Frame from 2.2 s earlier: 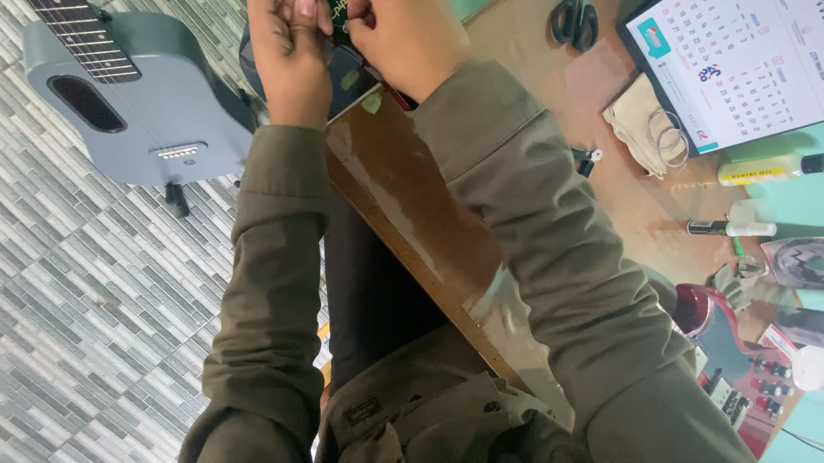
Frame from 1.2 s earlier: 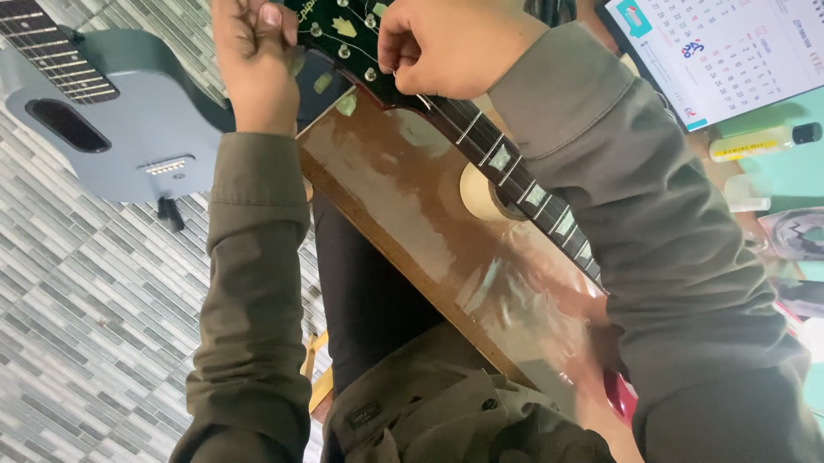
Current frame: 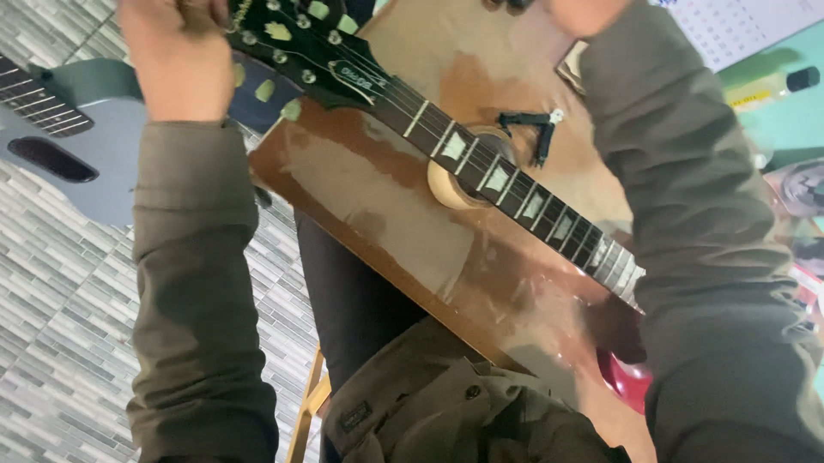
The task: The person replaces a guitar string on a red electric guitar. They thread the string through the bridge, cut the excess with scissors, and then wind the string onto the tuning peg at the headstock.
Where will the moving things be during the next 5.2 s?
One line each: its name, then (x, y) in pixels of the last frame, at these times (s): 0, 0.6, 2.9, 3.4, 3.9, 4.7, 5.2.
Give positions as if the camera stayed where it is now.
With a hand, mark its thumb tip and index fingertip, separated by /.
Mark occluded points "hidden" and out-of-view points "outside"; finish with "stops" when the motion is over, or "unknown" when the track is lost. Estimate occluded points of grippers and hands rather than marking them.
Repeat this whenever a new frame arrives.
black string winder: (534, 129) (546, 39) (171, 16) (181, 18) (125, 31) (195, 81) (186, 73)
thin steel guitar string: (309, 62) (289, 49) hidden hidden hidden hidden hidden
left hand: (187, 12)/(202, 22) outside/(161, 3) outside/(210, 6) outside/(201, 9) (165, 15)/(169, 40) (204, 95)/(189, 54) (192, 76)/(183, 64)
right hand: (507, 14)/(492, 18) (545, 56)/(551, 45) unknown

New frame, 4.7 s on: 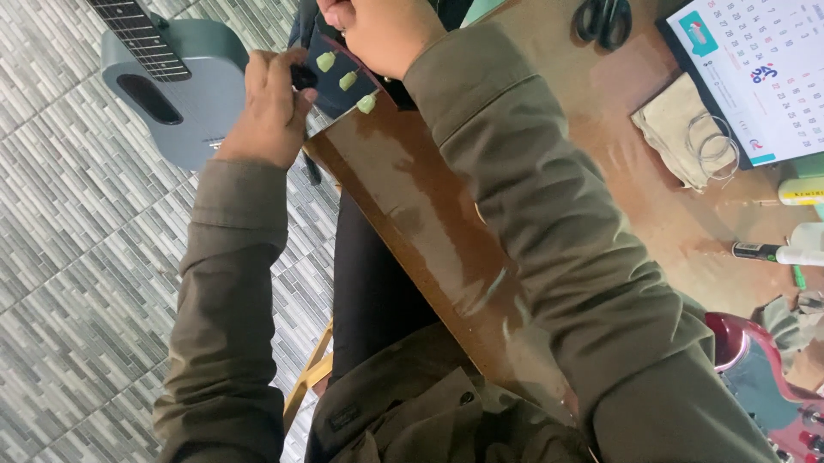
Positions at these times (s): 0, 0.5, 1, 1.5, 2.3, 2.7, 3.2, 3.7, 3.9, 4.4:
black string winder: (303, 80) (296, 73) (315, 64) (303, 51) (305, 42) (317, 83) (310, 61) (313, 53) (312, 61) (307, 42)
left hand: (305, 92)/(303, 54) (300, 74)/(296, 63) (316, 70)/(302, 52) (283, 68)/(286, 40) (277, 28)/(281, 35) (308, 94)/(313, 102) (286, 70)/(292, 62) (303, 62)/(296, 45) (290, 71)/(293, 63) (284, 50)/(280, 33)
right hand: (333, 5)/(332, 19) (334, 5)/(337, 10) outside/(347, 10) outside/(351, 13) outside/(348, 14) outside/(344, 13) (348, 10)/(349, 15) stops

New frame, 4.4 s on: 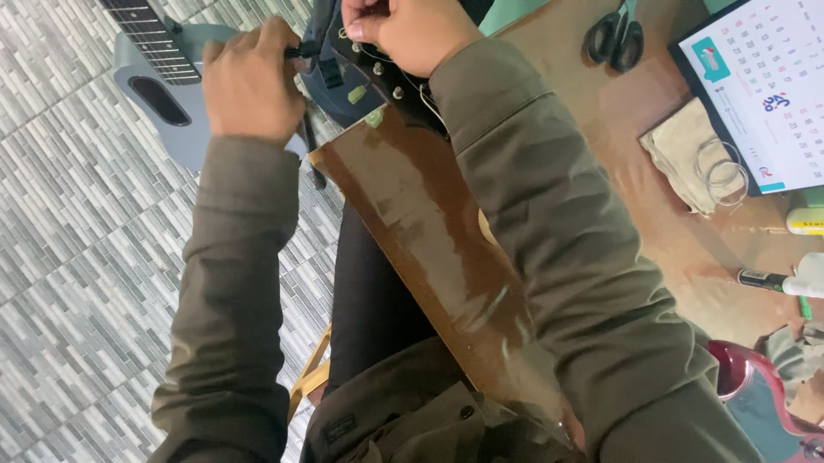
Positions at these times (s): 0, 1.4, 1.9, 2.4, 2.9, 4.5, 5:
black string winder: (313, 57) (319, 82) (314, 72) (310, 70) (308, 66) (324, 88) (320, 89)
left hand: (290, 64)/(287, 47) (298, 82)/(301, 88) (291, 76)/(293, 70) (291, 71)/(287, 78) (287, 73)/(282, 77) (316, 100)/(317, 101) (309, 107)/(312, 101)

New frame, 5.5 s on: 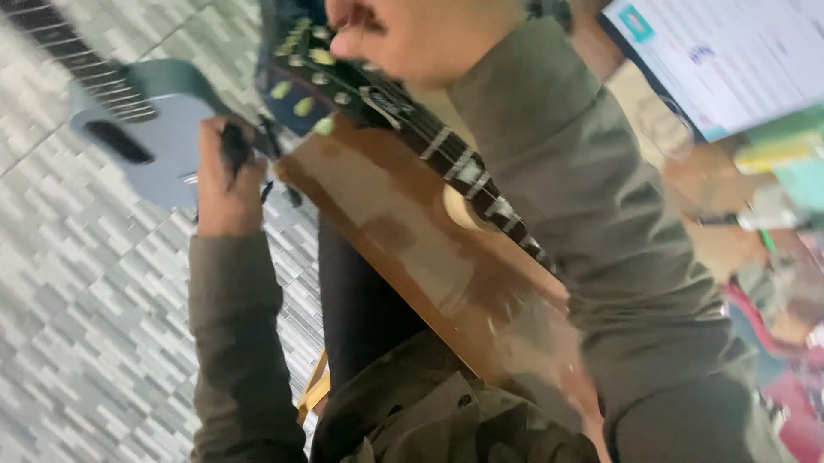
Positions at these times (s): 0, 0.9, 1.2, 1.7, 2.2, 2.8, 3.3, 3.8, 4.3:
black string winder: (234, 148) (608, 373) (694, 431) (731, 455) (644, 388) (504, 293) (648, 313) (651, 206) (611, 205)
left hand: (262, 161)/(247, 135) (579, 331)/(634, 322) (688, 393)/(714, 385) (729, 423)/(760, 429) (622, 347)/(672, 348) (483, 281)/(518, 253) (613, 316)/(655, 261) (630, 243)/(633, 184) (573, 279)/(585, 242)

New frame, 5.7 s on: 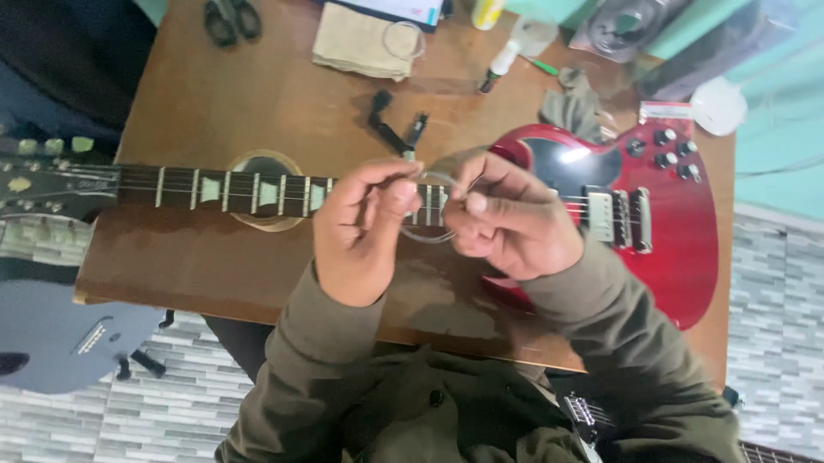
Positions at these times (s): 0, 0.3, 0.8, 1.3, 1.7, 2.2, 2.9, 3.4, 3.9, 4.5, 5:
coiled new guitar string: (431, 206) (465, 221) (486, 225) (490, 225) (488, 230) (487, 219) (461, 224) (471, 204) (464, 221) (499, 211) (507, 234)
left hand: (406, 186)/(411, 167) (454, 202)/(457, 198) (472, 198)/(473, 200) (481, 219)/(495, 221) (486, 225)/(488, 231) (461, 214)/(492, 206) (435, 193)/(465, 181) (450, 207)/(444, 171) (450, 184)/(461, 187) (479, 177)/(489, 190) (503, 185)/(510, 194)
right hand: (474, 203)/(457, 192) (503, 208)/(488, 199) (512, 210)/(502, 212) (517, 204)/(515, 208) (510, 214)/(502, 219) (522, 200)/(521, 205) (487, 218)/(481, 220) (515, 197)/(499, 201) (498, 215)/(469, 241) (499, 247)/(490, 236) (513, 226)/(510, 221)

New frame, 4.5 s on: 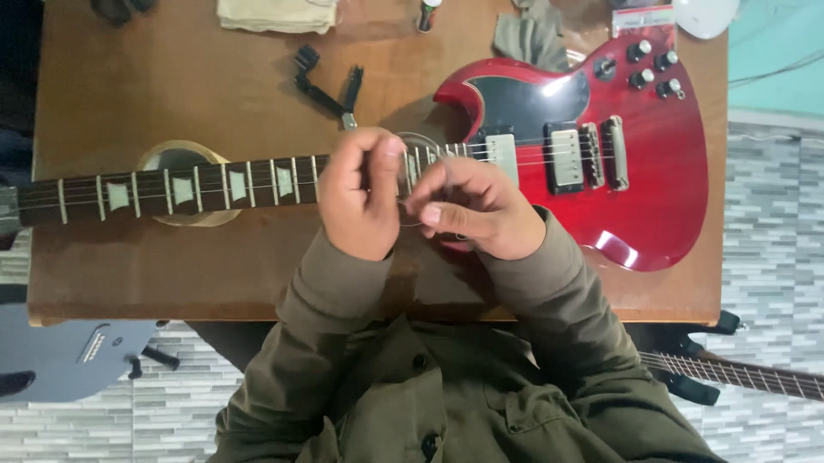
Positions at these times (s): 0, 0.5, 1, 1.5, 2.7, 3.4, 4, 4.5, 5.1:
coiled new guitar string: (418, 176) (443, 198) (557, 159) (602, 102) (652, 230) (680, 233) (696, 174) (689, 183) (685, 157)
left hand: (381, 143)/(401, 154) (414, 147)/(429, 155) (424, 162)/(428, 172) (447, 70)/(438, 104) (625, 121)/(602, 126) (654, 240)/(647, 249) (554, 150)/(534, 156) (620, 157)/(613, 159) (660, 158)/(652, 166)
right hand: (421, 218)/(413, 206) (451, 187)/(447, 183) (699, 133)/(725, 93) (768, 164)/outside (686, 311)/(667, 295) (714, 237)/(735, 199) outside (813, 191)/(792, 183) (705, 161)/(702, 162)

